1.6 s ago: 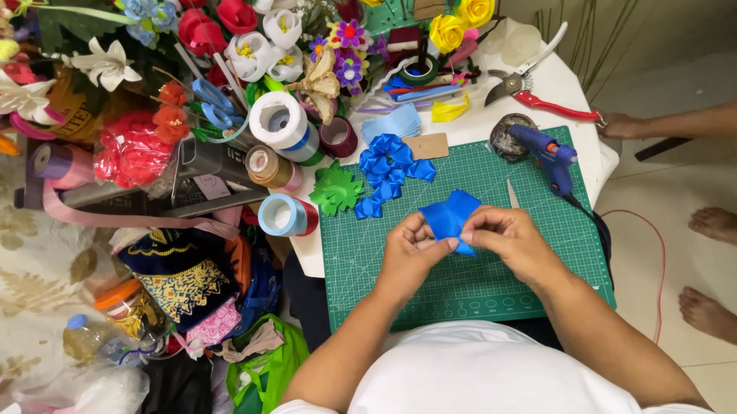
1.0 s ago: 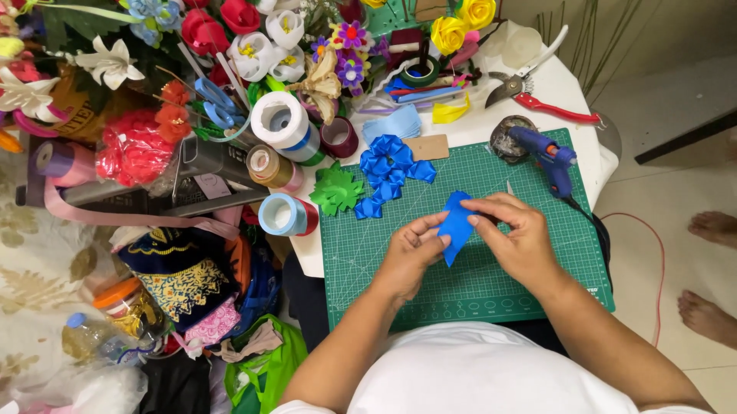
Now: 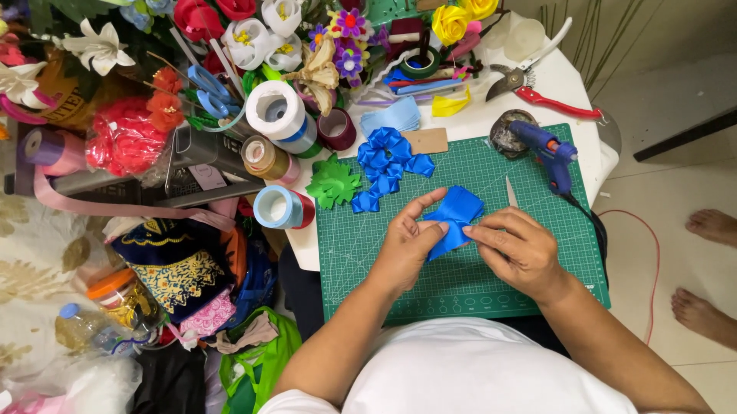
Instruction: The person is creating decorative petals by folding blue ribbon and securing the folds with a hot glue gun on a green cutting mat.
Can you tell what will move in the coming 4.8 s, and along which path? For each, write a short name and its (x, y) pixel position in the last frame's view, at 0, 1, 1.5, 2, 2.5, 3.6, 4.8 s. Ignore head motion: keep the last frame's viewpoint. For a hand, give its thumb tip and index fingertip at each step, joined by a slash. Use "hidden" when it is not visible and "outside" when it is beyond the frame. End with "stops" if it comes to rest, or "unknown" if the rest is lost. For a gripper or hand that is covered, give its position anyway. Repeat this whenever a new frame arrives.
blue hot glue gun: (547, 147) (547, 147) (548, 147) (529, 204) (504, 237) stops
blue satin ribbon piece: (447, 231) (451, 231) (430, 215) (417, 195) (423, 191) stops
left hand: (445, 228)/(442, 191) (458, 239)/(440, 194) (429, 219)/(412, 186) (418, 207)/(412, 196) (426, 205)/(418, 198) (427, 207)/(424, 200) (427, 209)/(425, 200)
right hand: (475, 230)/(466, 232) (474, 231)/(474, 212) (540, 172)/(572, 150) (522, 216)/(520, 218) (496, 241)/(497, 241) stops

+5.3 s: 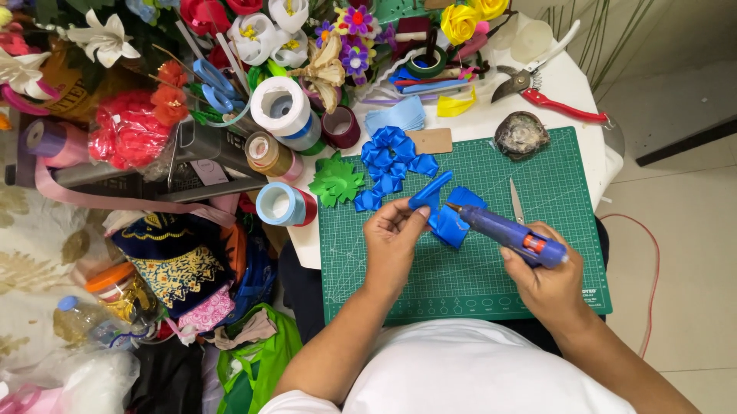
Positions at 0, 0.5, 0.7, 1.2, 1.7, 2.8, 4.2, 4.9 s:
blue hot glue gun: (515, 236) (520, 234) (520, 234) (516, 225) (553, 144) (560, 148) stops
blue satin ribbon piece: (430, 195) (438, 198) (438, 198) (435, 198) (427, 194) (445, 205) (452, 222) (449, 229)
left hand: (427, 210)/(425, 201) (436, 215)/(434, 206) (436, 215)/(435, 208) (432, 215)/(431, 206) (428, 213)/(426, 207) (447, 221)/(443, 215) (455, 245)/(446, 213) (445, 223)/(438, 200)
right hand: (505, 242)/(510, 244) (508, 241)/(511, 241) (509, 239)/(511, 240) (510, 233)/(521, 235) (542, 157)/(563, 143) (456, 227)/(459, 225) (462, 216)/(465, 183) (457, 224)/(453, 207)

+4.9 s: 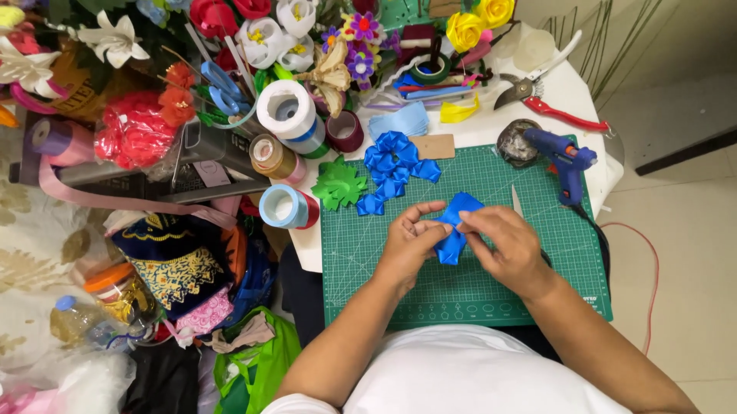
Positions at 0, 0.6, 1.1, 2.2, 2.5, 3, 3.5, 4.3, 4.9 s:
blue hot glue gun: (563, 154) (563, 154) (563, 154) (563, 154) (563, 154) (563, 154) (558, 148) (522, 237) (525, 236)
blue satin ribbon piece: (453, 231) (448, 234) (446, 232) (386, 168) (397, 183) stops
blue satin ribbon piece: (459, 219) (459, 219) (459, 219) (459, 219) (459, 219) (468, 219) (433, 231) (427, 226) (435, 229)
left hand: (448, 226)/(441, 202) (447, 224)/(439, 204) (452, 246)/(424, 186) (383, 174)/(377, 160) (369, 164)/(367, 151) (464, 227)/(460, 204) (434, 228)/(431, 207) stops
right hand: (460, 226)/(457, 210) (471, 229)/(454, 223) (466, 230)/(456, 214) (477, 211)/(487, 200) (485, 205)/(487, 203) (508, 212)/(505, 214) (546, 163)/(561, 155) (510, 245)/(509, 242) (516, 242)/(516, 241)

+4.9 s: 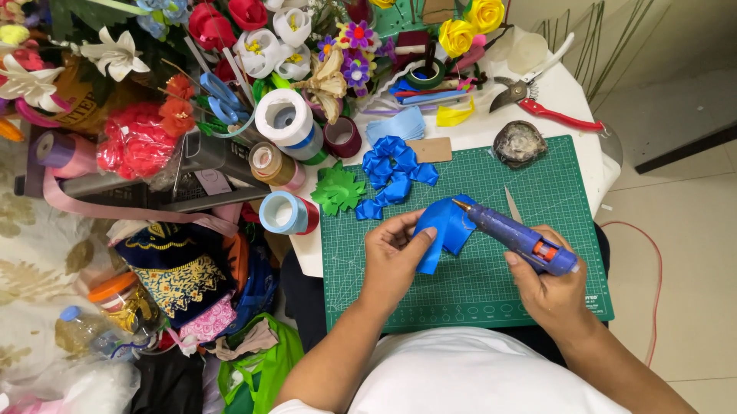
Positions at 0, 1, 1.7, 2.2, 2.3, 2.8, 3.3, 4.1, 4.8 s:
blue hot glue gun: (522, 239) (525, 250) (493, 268) (493, 267) (493, 268) (492, 268) (561, 163) (554, 161) (554, 161)
blue satin ribbon piece: (433, 233) (420, 220) (415, 211) (415, 212) (415, 212) (415, 211) (428, 224) (468, 289) (466, 219)
left hand: (435, 230)/(430, 210) (423, 216)/(417, 199) (415, 210)/(409, 191) (416, 211)/(410, 192) (415, 210)/(409, 192) (415, 210)/(408, 191) (428, 222)/(420, 197) (466, 293)/(472, 228) (383, 237)/(460, 217)
right hand: (514, 245)/(514, 244) (512, 268)/(515, 263) (490, 287)/(494, 278) (489, 284)/(495, 278) (489, 285)/(495, 280) (487, 286)/(495, 280) (546, 182)/(559, 181) (493, 270)/(473, 251) (491, 234)/(488, 234)

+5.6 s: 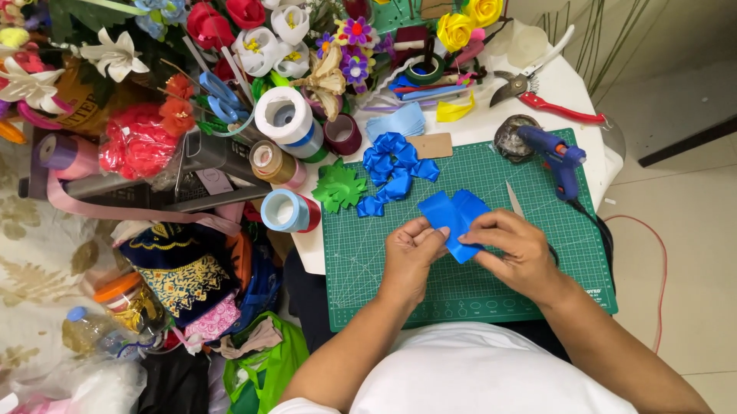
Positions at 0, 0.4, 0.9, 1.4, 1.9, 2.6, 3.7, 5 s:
blue satin ribbon piece: (448, 225) (444, 219) (438, 218) (435, 219) (429, 221) (428, 218) (448, 240) (443, 240)
left hand: (454, 228)/(452, 217) (449, 227)/(449, 221) (447, 228)/(445, 223) (443, 230)/(442, 225) (446, 227)/(433, 217) (447, 230)/(416, 201) (441, 236)/(431, 207) (445, 233)/(423, 197)
right hand: (467, 244)/(462, 240) (464, 231)/(468, 224) (457, 228)/(466, 223) (456, 226)/(466, 221) (449, 237)/(463, 217) (452, 242)/(452, 237) (464, 228)/(458, 224) (475, 235)/(462, 227)

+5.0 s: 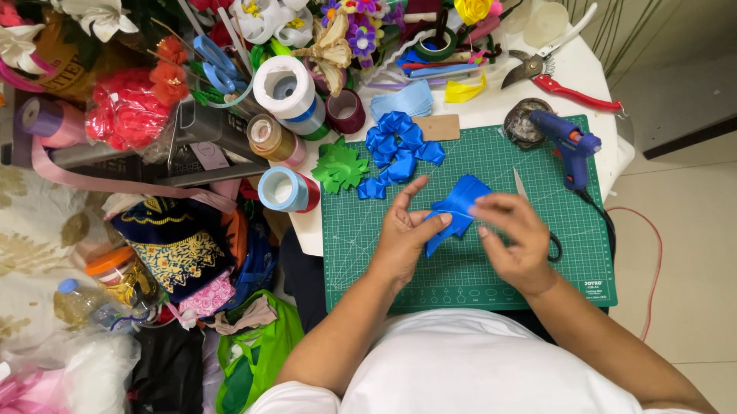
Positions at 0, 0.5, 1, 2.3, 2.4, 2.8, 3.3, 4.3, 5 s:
blue hot glue gun: (568, 140) (568, 140) (568, 140) (504, 233) (501, 232) (500, 234) (497, 234) (512, 233) (508, 226)
blue satin ribbon piece: (446, 227) (454, 223) (455, 220) (423, 183) (422, 184) (424, 187) (423, 187) (422, 190) (429, 192)
left hand: (448, 220)/(427, 182) (451, 223)/(424, 183) (451, 232)/(425, 187) (425, 198)/(417, 191) (426, 199)/(416, 192) (425, 201)/(416, 193) (425, 202)/(416, 195) (425, 203)/(415, 194) (432, 207)/(425, 197)
right hand: (480, 223)/(467, 214) (471, 213)/(472, 220) (471, 218)/(478, 225) (490, 243)/(491, 238) (489, 241)/(489, 235) (488, 241)/(489, 237) (486, 240)/(490, 240) (498, 239)/(499, 237) (496, 231)/(498, 232)

